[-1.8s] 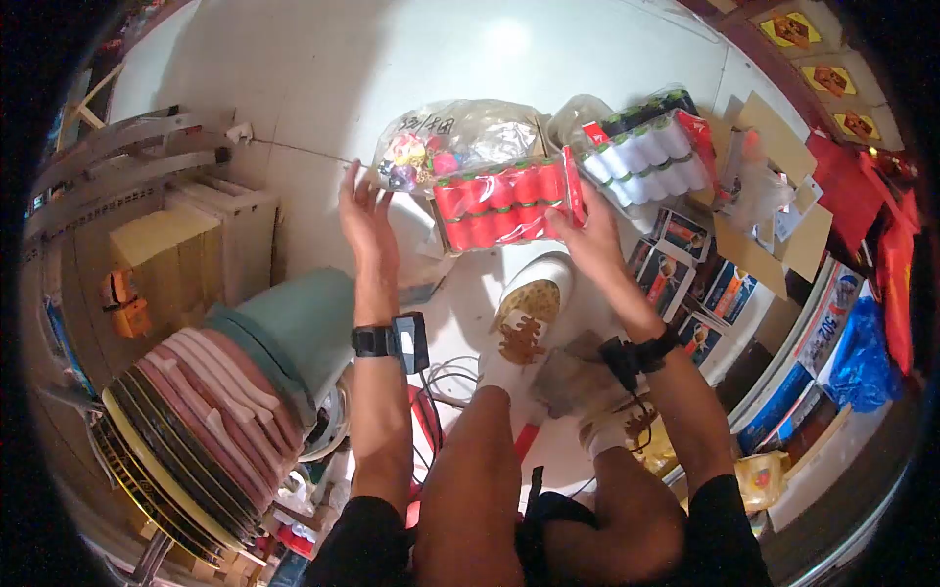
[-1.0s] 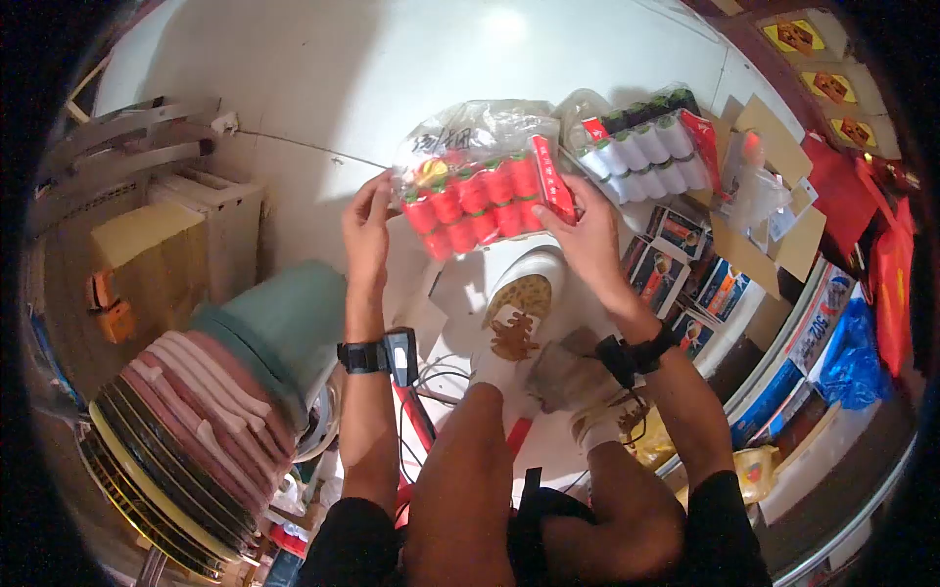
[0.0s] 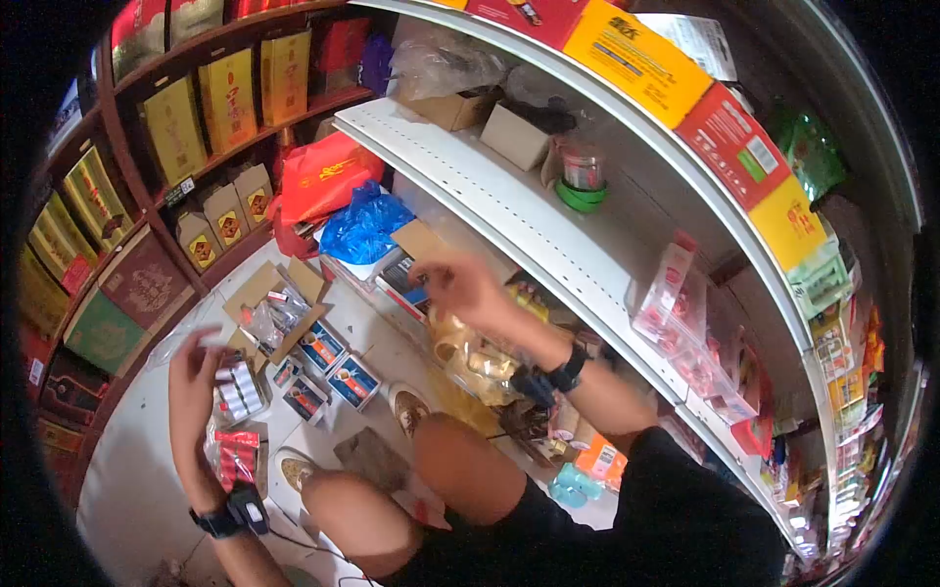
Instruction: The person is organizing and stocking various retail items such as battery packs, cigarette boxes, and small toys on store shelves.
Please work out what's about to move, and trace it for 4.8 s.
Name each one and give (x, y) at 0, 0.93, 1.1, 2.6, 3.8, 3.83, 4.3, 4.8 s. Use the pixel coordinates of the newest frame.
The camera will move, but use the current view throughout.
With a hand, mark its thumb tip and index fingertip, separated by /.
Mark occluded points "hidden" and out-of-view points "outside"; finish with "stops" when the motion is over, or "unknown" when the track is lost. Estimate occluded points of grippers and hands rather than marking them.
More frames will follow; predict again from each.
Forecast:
clear plastic bag of colorful items: (445, 66) (440, 60) (449, 60) (463, 70) (265, 227) (259, 230) (257, 240) (251, 312)
left hand: (213, 350)/(219, 331) (374, 331)/(381, 327) (377, 326)/(384, 322) (357, 291)/(358, 278) (185, 334)/(207, 315) (181, 339)/(203, 320) (165, 383)/(179, 362) (173, 373)/(189, 354)
right hand: (429, 282)/(417, 272) (431, 88)/(446, 36) (450, 86)/(457, 49) (499, 102)/(511, 84) (312, 218)/(317, 192) (305, 221)/(310, 196) (277, 228)/(279, 212) (284, 319)/(273, 296)

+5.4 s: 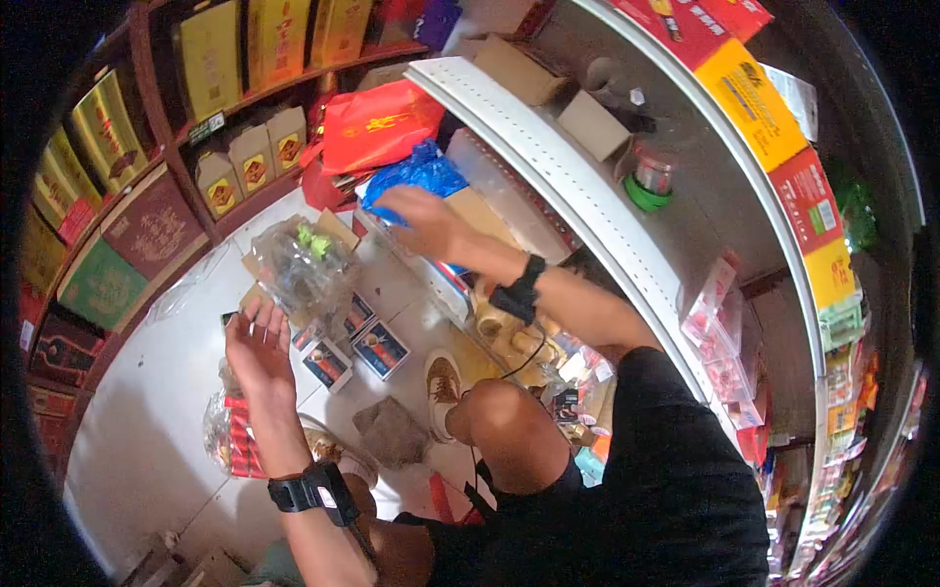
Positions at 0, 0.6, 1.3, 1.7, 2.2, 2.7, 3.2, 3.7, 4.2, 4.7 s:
cardboard box of keychains: (519, 72) (514, 67) (510, 107) (533, 161) (514, 185) (454, 244) (337, 338) (324, 396) (304, 442) (282, 440)
left hand: (234, 315)/(256, 299) (279, 287)/(297, 278) (374, 253)/(390, 247) (514, 206)/(462, 184) (486, 226)/(447, 210) (403, 283)/(370, 247) (303, 380)/(281, 346) (322, 440)/(324, 426) (313, 488)/(298, 475) (259, 461)/(267, 471)
right hand: (398, 226)/(380, 205) (524, 93)/(525, 90) (553, 133)/(565, 120) (573, 221)/(580, 205) (580, 242)/(593, 213) (552, 217)/(519, 217) (418, 285)/(396, 290) (334, 350)/(338, 345) (322, 422)/(323, 407) (304, 412)/(306, 397)

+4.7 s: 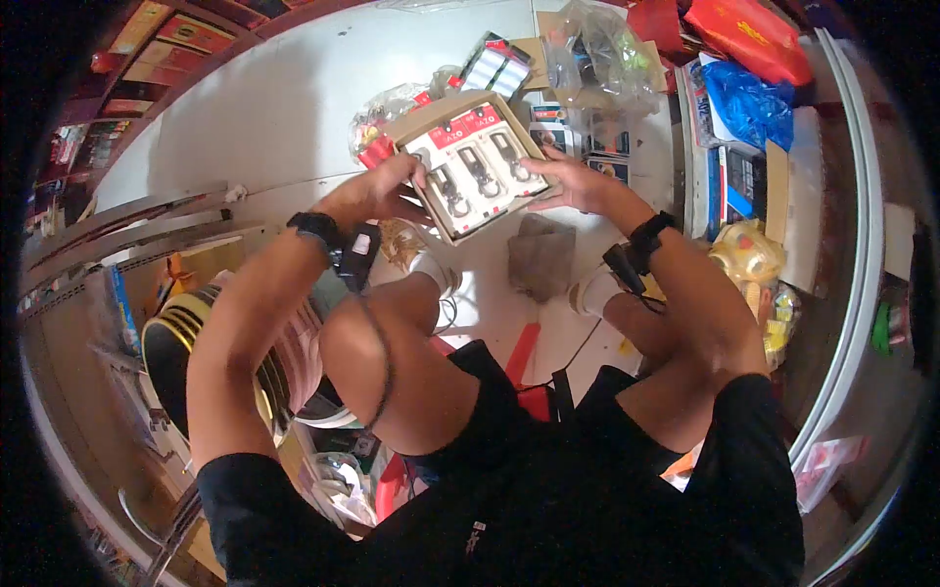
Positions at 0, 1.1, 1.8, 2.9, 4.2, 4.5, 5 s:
cardboard box of keychains: (470, 167) (463, 165) (463, 128) stops
left hand: (422, 167)/(421, 182) (428, 182)/(429, 179) (414, 157)/(410, 138) (725, 274)/(731, 271) (699, 237)/(710, 236) (699, 243)/(712, 245) (706, 239)/(710, 243)
right hand: (524, 162)/(526, 154) (498, 179)/(505, 170) (500, 164)/(519, 153) (906, 259)/(914, 256) unknown

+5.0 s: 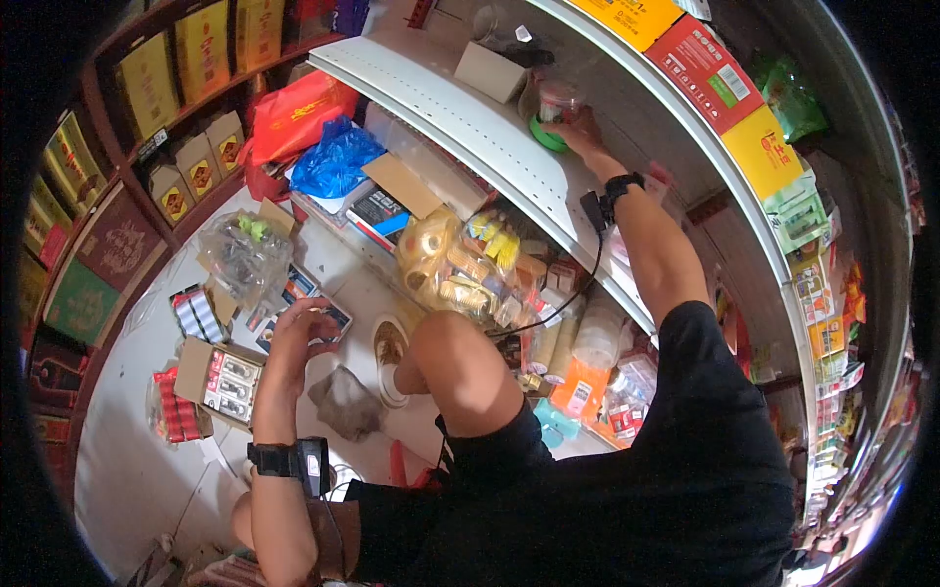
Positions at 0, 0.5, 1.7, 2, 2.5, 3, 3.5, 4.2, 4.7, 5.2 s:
small clear jar with green base: (555, 114) (551, 113) (310, 264) (297, 283) (254, 302) (232, 319) (231, 311) (236, 309) (236, 308) (235, 294)
left hand: (313, 311)/(326, 305) (308, 317)/(320, 305) (269, 282)/(284, 270) (283, 294)/(278, 275) (243, 316)/(237, 296) (213, 328)/(213, 311) (246, 340)/(218, 301) (252, 345)/(218, 300) (251, 340)/(223, 301) (255, 331)/(233, 306)
right hand: (536, 128)/(565, 104) (527, 131)/(549, 118) (317, 308)/(301, 238) (308, 327)/(284, 256) (280, 327)/(239, 277) (248, 356)/(233, 285) (241, 352)/(236, 282) (240, 346)/(237, 280) (239, 346)/(234, 287) (235, 282)/(231, 285)

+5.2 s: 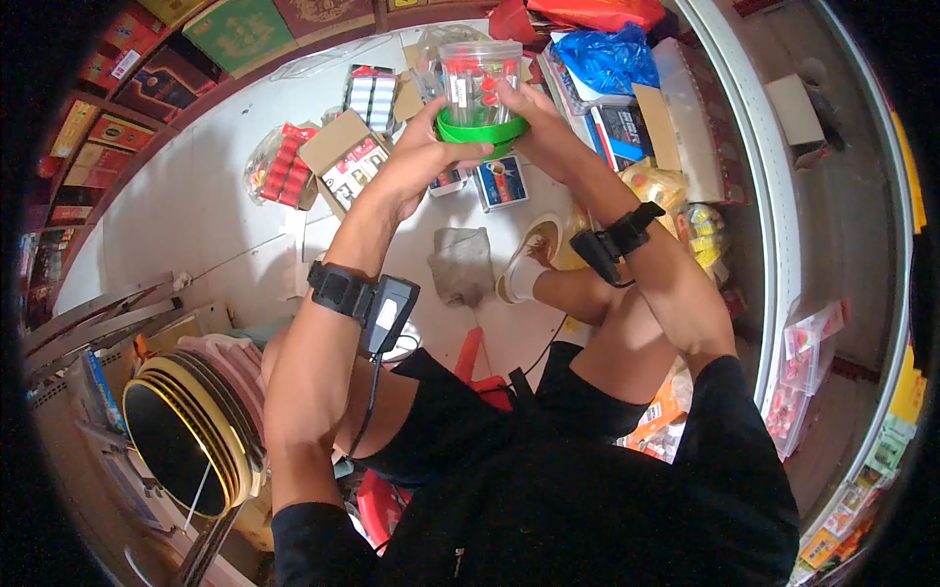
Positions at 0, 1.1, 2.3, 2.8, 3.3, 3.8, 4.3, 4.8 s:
small clear jar with green base: (480, 97) (435, 97) (301, 221) stops
left hand: (490, 146)/(466, 106) (443, 92)/(427, 80) (304, 227)/(303, 223) (291, 224)/(281, 229) (287, 248)/(273, 239) outside (674, 131)/(678, 134) (606, 135)/(613, 135)
right hand: (502, 85)/(481, 86) (473, 74)/(440, 86) (300, 211)/(298, 196) (325, 178)/(315, 166) (412, 143)/(399, 129) (704, 48)/(700, 49) (812, 122)/(822, 120) (806, 132)/(813, 129)

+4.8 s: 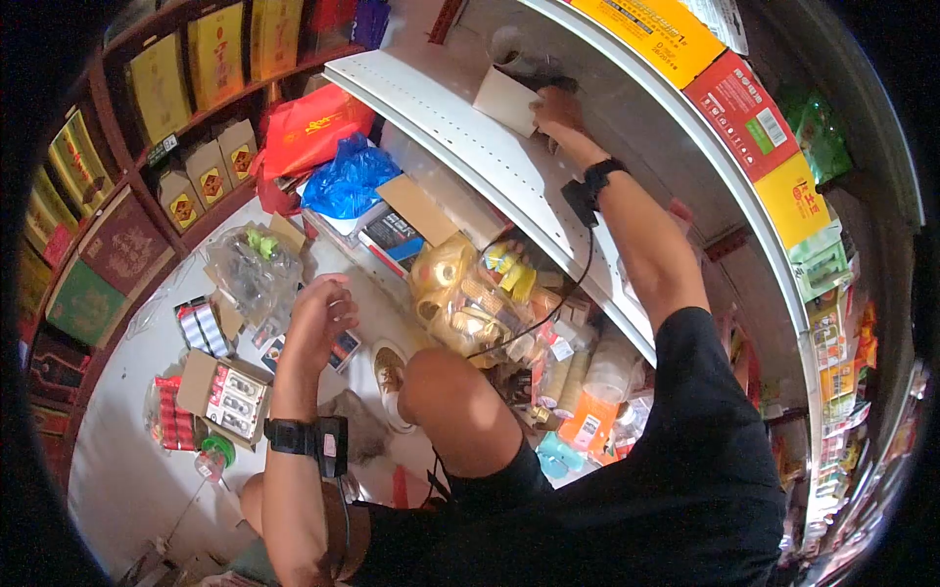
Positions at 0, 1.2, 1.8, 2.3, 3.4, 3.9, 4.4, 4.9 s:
white box holding a large clear jar and packets: (513, 94) (436, 162) (335, 231) (319, 245) (317, 257) (313, 266) (333, 316) (205, 343)
left hand: (337, 288)/(346, 280) (300, 199)/(346, 174) (243, 240)/(290, 230) (256, 253)/(289, 248) (253, 260)/(285, 257) (254, 273)/(288, 270) (273, 319)/(300, 310) (158, 357)/(192, 348)
right hand: (531, 106)/(538, 96) (484, 197)/(488, 188) (386, 270)/(383, 259) (373, 283)/(365, 269) (359, 240)/(360, 238) (380, 256)/(372, 216) (365, 265)/(344, 279) (228, 285)/(221, 301)

